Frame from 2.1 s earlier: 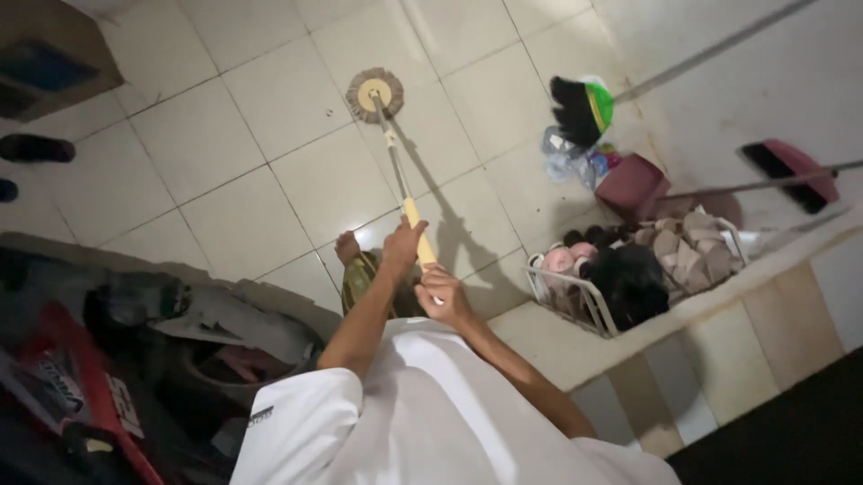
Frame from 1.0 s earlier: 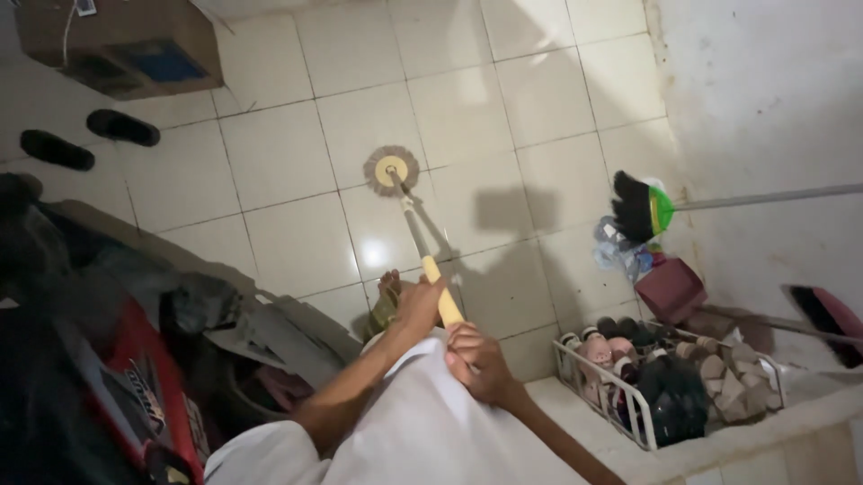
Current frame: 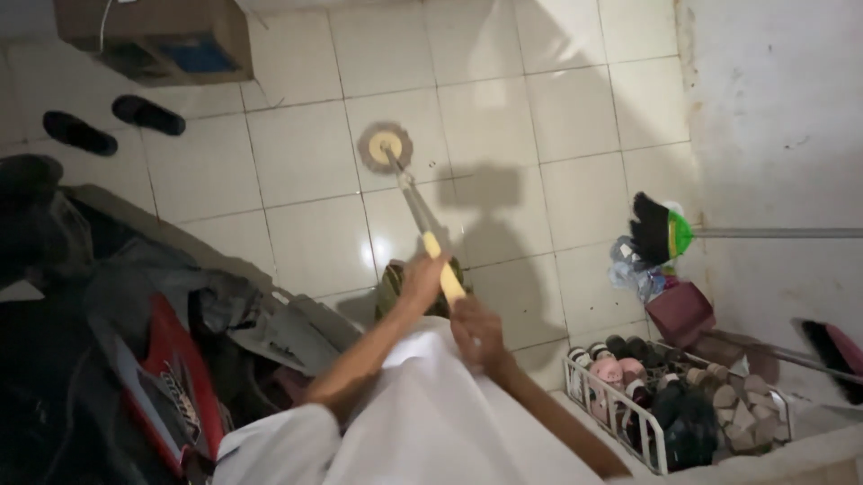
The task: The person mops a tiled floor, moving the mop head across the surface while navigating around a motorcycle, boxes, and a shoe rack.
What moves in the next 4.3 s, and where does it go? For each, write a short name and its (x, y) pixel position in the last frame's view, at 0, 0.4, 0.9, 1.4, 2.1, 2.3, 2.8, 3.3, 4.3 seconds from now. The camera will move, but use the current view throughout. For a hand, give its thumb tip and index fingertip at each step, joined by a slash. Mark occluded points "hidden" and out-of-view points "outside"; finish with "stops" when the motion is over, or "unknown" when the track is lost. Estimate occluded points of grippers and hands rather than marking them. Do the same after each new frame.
spin mop with yellow handle: (421, 218) (408, 172) (400, 98) (411, 82) (403, 3) outside (431, 9) outside (477, 36)
left hand: (444, 264)/(449, 255) (432, 224)/(436, 210) (433, 168)/(428, 148) (436, 159)/(439, 137) (418, 89)/(427, 71) (422, 83)/(433, 68) (425, 102)/(436, 84) (433, 74)/(447, 62) (452, 121)/(462, 113)
right hand: (455, 321)/(459, 332) (435, 273)/(444, 280) (432, 190)/(449, 197) (450, 156)/(461, 165) (415, 72)/(419, 82) (405, 63)/(406, 69) (408, 71)/(412, 81) (425, 60)/(427, 67) (436, 77)/(436, 88)

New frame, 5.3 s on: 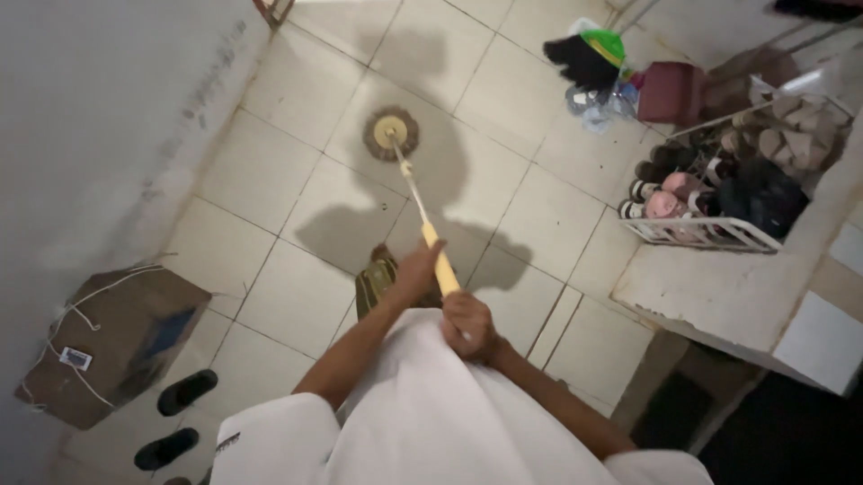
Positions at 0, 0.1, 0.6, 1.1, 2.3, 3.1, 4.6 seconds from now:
spin mop with yellow handle: (421, 209) (421, 208) (482, 244) (523, 256) (512, 122) (531, 49) outside
left hand: (446, 275)/(443, 244) (446, 261)/(446, 236) (485, 293)/(495, 275) (514, 314)/(528, 284) (522, 194)/(520, 179) (535, 131)/(541, 115) (603, 61)/(610, 36)
right hand: (447, 321)/(451, 328) (445, 316)/(453, 323) (524, 359)/(525, 366) (553, 370)/(553, 370) (527, 211)/(529, 218) (549, 131)/(551, 136) (640, 33)/(639, 38)

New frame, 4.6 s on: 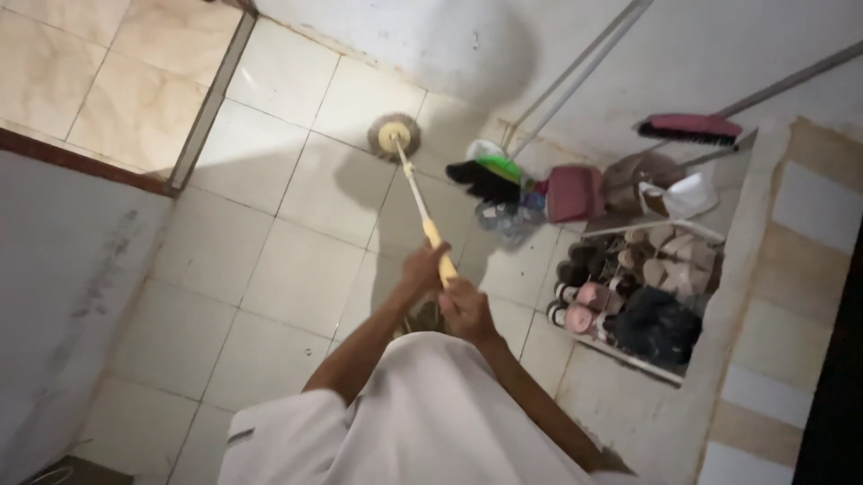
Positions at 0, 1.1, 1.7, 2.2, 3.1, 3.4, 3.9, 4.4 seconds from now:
spin mop with yellow handle: (421, 206) (449, 159) (436, 119) (401, 78) (376, 97) (352, 69) (364, 58) (342, 40)
left hand: (447, 267)/(449, 244) (477, 232)/(483, 210) (474, 195)/(478, 170) (442, 142)/(444, 127) (431, 159)/(431, 141) (403, 127)/(403, 113) (429, 114)/(425, 99) (409, 85)/(398, 67)
right hand: (444, 296)/(445, 296) (499, 240)/(502, 249) (499, 182)/(503, 194) (456, 138)/(458, 146) (449, 146)/(455, 155) (409, 118)/(411, 121) (445, 81)/(454, 88) (426, 75)/(425, 76)

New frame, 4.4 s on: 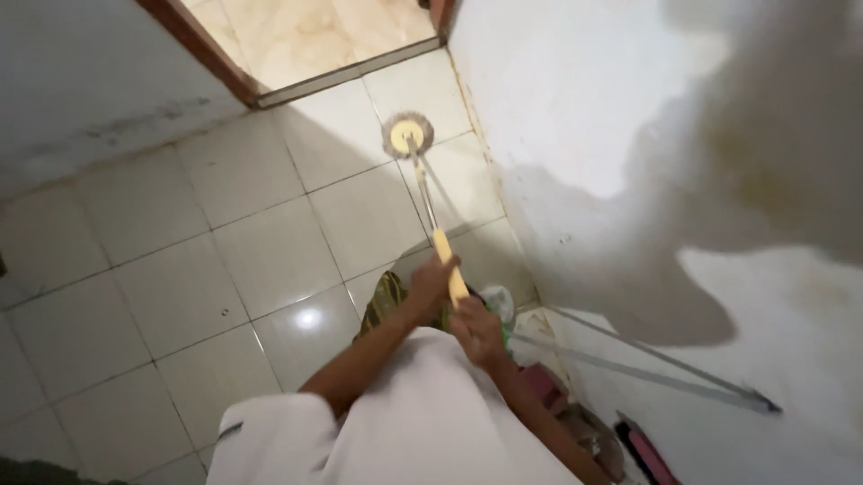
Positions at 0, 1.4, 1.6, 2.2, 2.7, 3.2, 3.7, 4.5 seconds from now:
spin mop with yellow handle: (433, 216) (338, 326) (327, 370) (302, 391) (288, 345) (276, 348) (279, 401) (261, 373)
left hand: (454, 282)/(459, 262) (375, 365)/(379, 345) (374, 406)/(381, 386) (356, 426)/(358, 409) (334, 374)/(337, 355) (334, 364)/(336, 350) (339, 419)/(340, 404) (326, 392)/(327, 373)
right hand: (455, 321)/(456, 319) (357, 449)/(364, 451) outside outside (318, 458)/(331, 459) (307, 458)/(320, 459) outside outside

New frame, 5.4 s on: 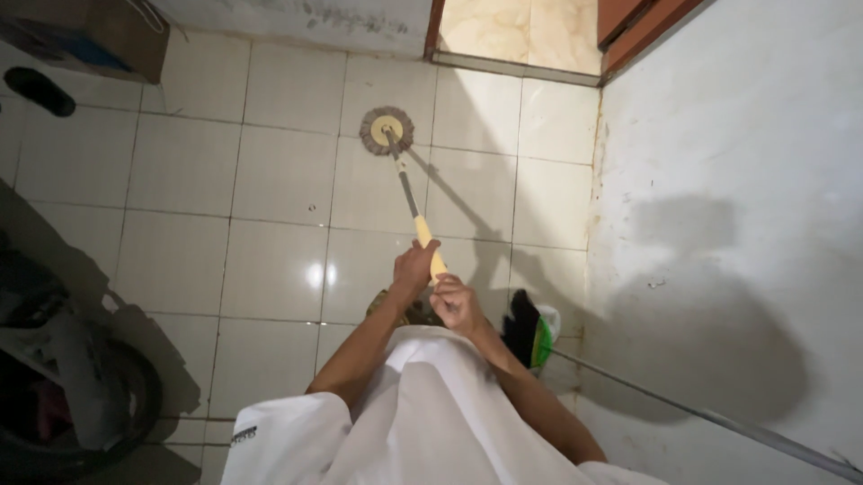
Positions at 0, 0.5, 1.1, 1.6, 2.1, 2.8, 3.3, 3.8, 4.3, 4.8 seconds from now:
spin mop with yellow handle: (413, 202) (403, 233) (384, 259) (399, 223) (421, 154) (487, 103) (492, 108) (512, 85) (528, 66) (519, 47)
left hand: (432, 264)/(437, 243) (431, 288)/(434, 273) (421, 318)/(422, 301) (433, 278)/(435, 261) (441, 215)/(445, 209) (482, 179)/(501, 157) (495, 184)/(497, 172) (509, 159)/(512, 150) (508, 137)/(511, 125) (477, 114)/(490, 113)
right hand: (431, 298)/(442, 307) (433, 337)/(443, 344) (424, 370)/(435, 378) (435, 317)/(442, 326) (434, 245)/(447, 254) (492, 183)/(498, 194) (494, 188)/(498, 196) (514, 161)/(517, 169) (496, 114)/(496, 128) (473, 70)/(468, 76)

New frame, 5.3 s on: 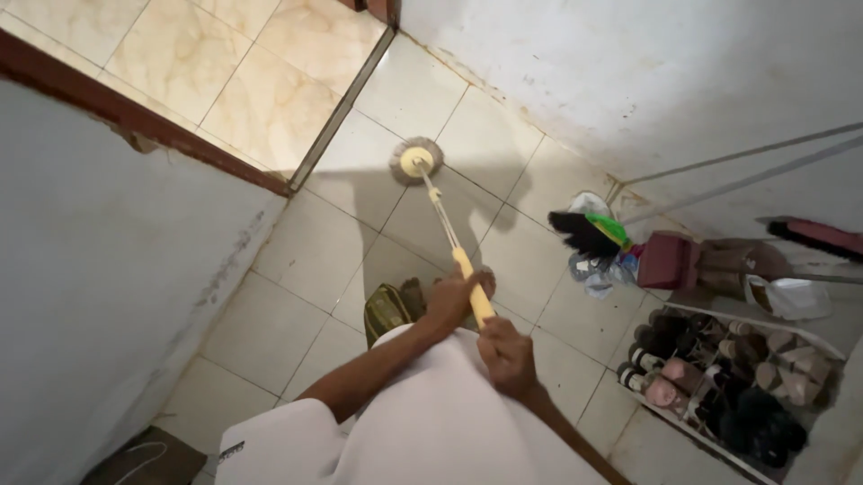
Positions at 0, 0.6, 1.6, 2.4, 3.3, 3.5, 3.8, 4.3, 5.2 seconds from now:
spin mop with yellow handle: (452, 233) (456, 206) (534, 212) (558, 177) (547, 92) (558, 96) (570, 88) (570, 43) (604, 44)
left hand: (473, 293)/(481, 275) (466, 265)/(473, 253) (530, 277)/(542, 260) (555, 235)/(563, 220) (562, 154)/(564, 140) (586, 161)/(590, 137) (597, 151)/(598, 129) (601, 100)/(590, 77) (639, 99)/(631, 74)
right hand: (482, 340)/(483, 345) (467, 311)/(469, 313) (560, 311)/(557, 310) (594, 271)/(593, 274) (626, 153)/(624, 144) (655, 158)/(650, 146) (673, 139)/(671, 120) (665, 91)/(657, 72) (715, 81)/(702, 61)

